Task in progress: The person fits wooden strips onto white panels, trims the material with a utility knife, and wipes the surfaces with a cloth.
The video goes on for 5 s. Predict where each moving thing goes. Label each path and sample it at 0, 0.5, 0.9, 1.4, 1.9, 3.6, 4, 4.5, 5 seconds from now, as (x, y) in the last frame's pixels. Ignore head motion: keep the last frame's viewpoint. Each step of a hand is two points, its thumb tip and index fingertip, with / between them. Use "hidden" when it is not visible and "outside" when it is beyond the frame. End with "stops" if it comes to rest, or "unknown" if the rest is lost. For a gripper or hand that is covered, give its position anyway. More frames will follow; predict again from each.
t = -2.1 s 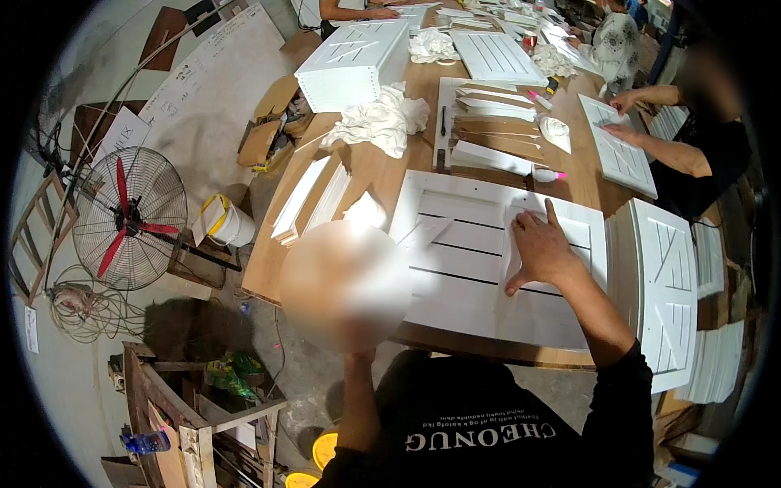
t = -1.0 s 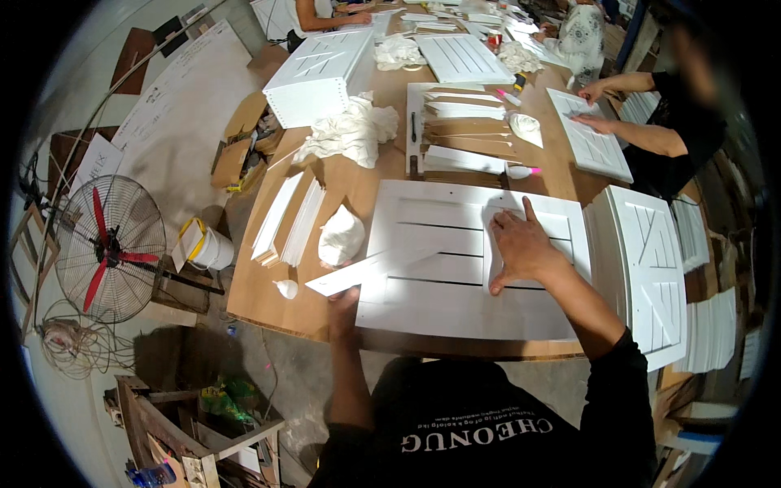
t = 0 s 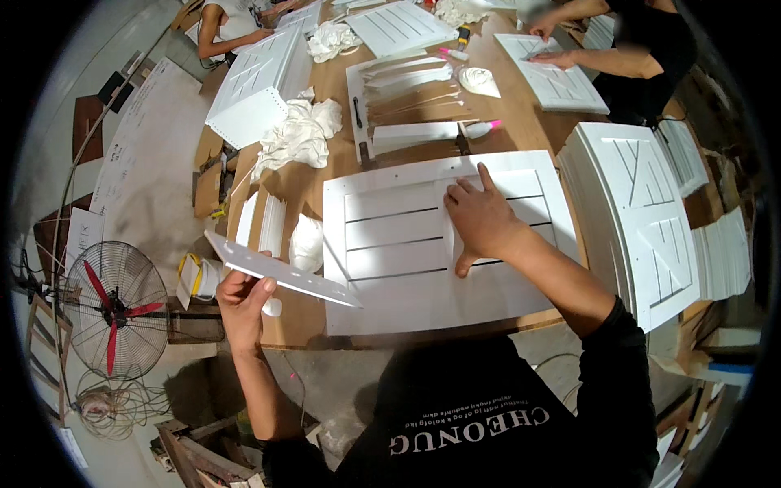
white wooden strip with angled ends: (283, 273) (318, 244) (385, 224) (389, 249) (391, 256) (403, 245) (400, 238) (405, 239) (406, 247)
left hand: (269, 280)/(263, 259) (326, 264)/(318, 237) (391, 236)/(376, 210) (401, 232)/(386, 221) (407, 235)/(392, 226) (337, 292)/(325, 275) (376, 295)/(361, 272) (376, 296)/(363, 272) (346, 297)/(334, 272)
right hand: (466, 272)/(458, 199) (465, 271)/(457, 200) (466, 271)/(460, 199) (458, 272)/(453, 203) (459, 273)/(452, 205) (473, 274)/(441, 199) stops

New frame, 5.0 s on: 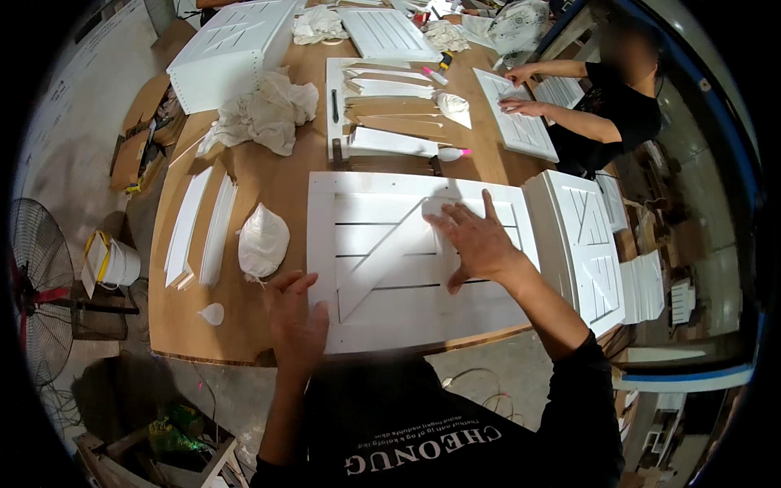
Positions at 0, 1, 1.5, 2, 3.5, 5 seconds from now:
white wooden strip with angled ends: (384, 259) (384, 257) (384, 255) (384, 253) (389, 246) (450, 206)
left hand: (323, 309)/(313, 279) (343, 300)/(304, 249) (363, 290)/(311, 220) (349, 278)/(299, 219) (359, 290)/(287, 220) (405, 240)/(366, 184)
right hand: (454, 291)/(433, 215) (457, 292)/(436, 216) (456, 292)/(431, 216) (455, 292)/(430, 215) (449, 292)/(427, 217) (399, 253)/(380, 203)

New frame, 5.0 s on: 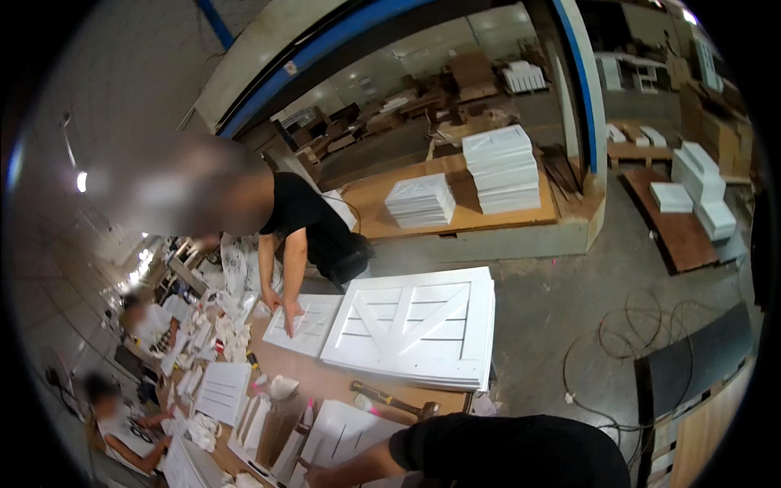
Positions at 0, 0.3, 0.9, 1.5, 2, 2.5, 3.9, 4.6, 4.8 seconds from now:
white wooden strip with angled ends: (330, 451) (334, 471) outside outside outside outside outside outside outside
left hand: outside outside outside outside outside outside outside/(324, 487) outside/(326, 487) outside
right hand: outside outside outside/(324, 484) (369, 487)/(324, 479) outside/(324, 483) outside/(322, 484) (327, 473)/(311, 451) (334, 464)/(314, 447) (331, 466)/(317, 447)

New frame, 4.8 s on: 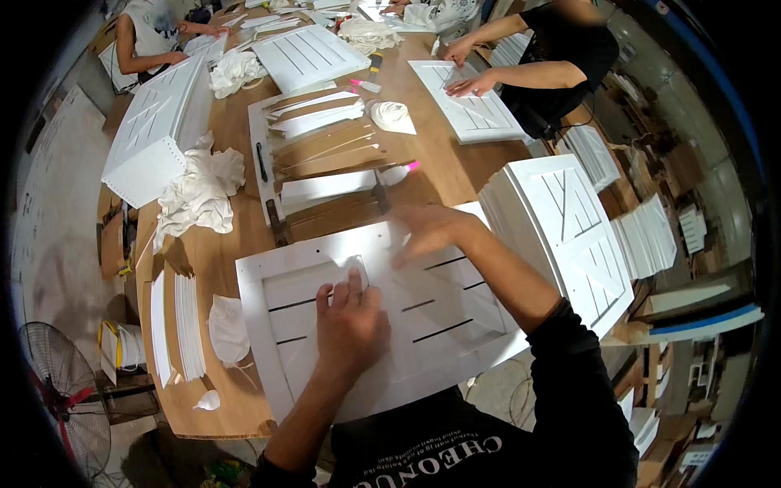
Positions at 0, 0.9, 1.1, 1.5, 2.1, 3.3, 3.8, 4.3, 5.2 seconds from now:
white wooden strip with angled ends: (327, 325) (322, 335) (323, 336) (327, 340) (320, 345) (324, 334) stops
left hand: (377, 314)/(369, 298) (386, 313)/(378, 291) (387, 313)/(381, 296) (386, 308)/(379, 291) (384, 315)/(376, 295) (315, 379)/(267, 339) (297, 369)/(257, 336) (291, 371)/(264, 338) (362, 400)/(349, 377)
right hand: (398, 266)/(390, 221) (365, 248)/(364, 223) (367, 255)/(365, 225) (365, 254)/(365, 237) (371, 233)/(358, 222) (363, 279)/(369, 212) (372, 265)/(373, 202) (473, 295)/(498, 228) (457, 286)/(458, 254)

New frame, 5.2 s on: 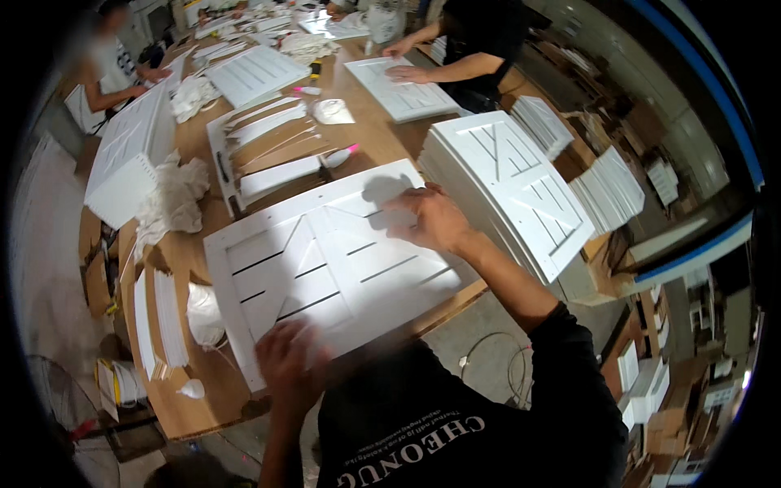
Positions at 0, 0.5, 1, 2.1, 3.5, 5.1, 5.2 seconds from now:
left hand: (323, 351)/(306, 328) (378, 336)/(357, 304) (382, 339)/(356, 306) (392, 344)/(364, 311) (297, 217)/(292, 218) (297, 213)/(289, 214) (296, 209)/(290, 211)
right hand: (397, 233)/(392, 204) (362, 235)/(364, 220) (350, 229)/(355, 217) (341, 218)/(340, 200) (416, 216)/(421, 193) stops

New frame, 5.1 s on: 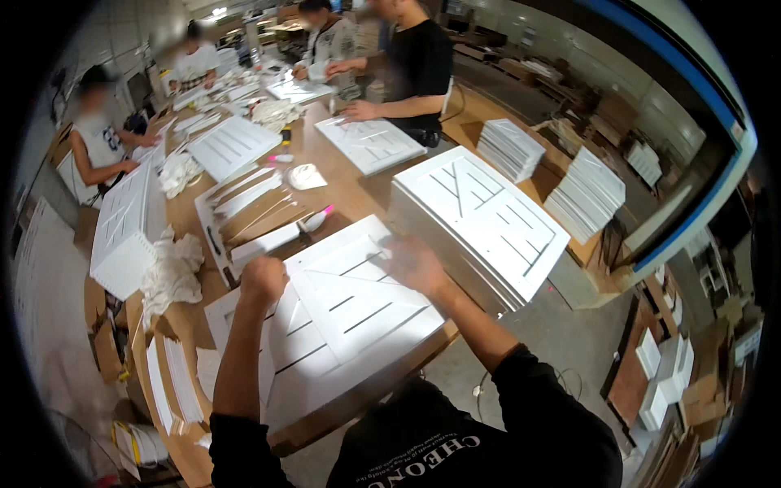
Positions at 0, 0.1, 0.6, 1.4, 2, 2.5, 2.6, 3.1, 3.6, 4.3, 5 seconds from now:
white wooden strip with angled ends: (279, 332) (279, 332) (279, 332) (279, 332) (279, 332) (271, 343) (280, 338) (276, 364) (394, 242) (523, 247) (521, 229)
white slatted door panel: (326, 312) (326, 312) (326, 312) (326, 312) (326, 312) (320, 318) (327, 316) (331, 335) (430, 216) (509, 213) (495, 205)
left hand: (285, 277)/(278, 278) (283, 273)/(278, 276) (270, 281)/(263, 279) (219, 344)/(218, 348) (278, 389)/(232, 363) (250, 386)/(229, 369) (251, 386)/(231, 370) (232, 386)/(221, 372) (360, 340)/(351, 315) (473, 304)/(453, 291) (473, 288)/(465, 282)
right hand: (391, 263)/(393, 245) (388, 265)/(391, 247) (390, 265)/(392, 246) (397, 260)/(395, 244) (401, 254)/(403, 234) (398, 272)/(405, 242) (407, 284)/(416, 252) (429, 301)/(435, 273) (495, 266)/(469, 239) (548, 210)/(534, 206) (528, 201)/(515, 193)

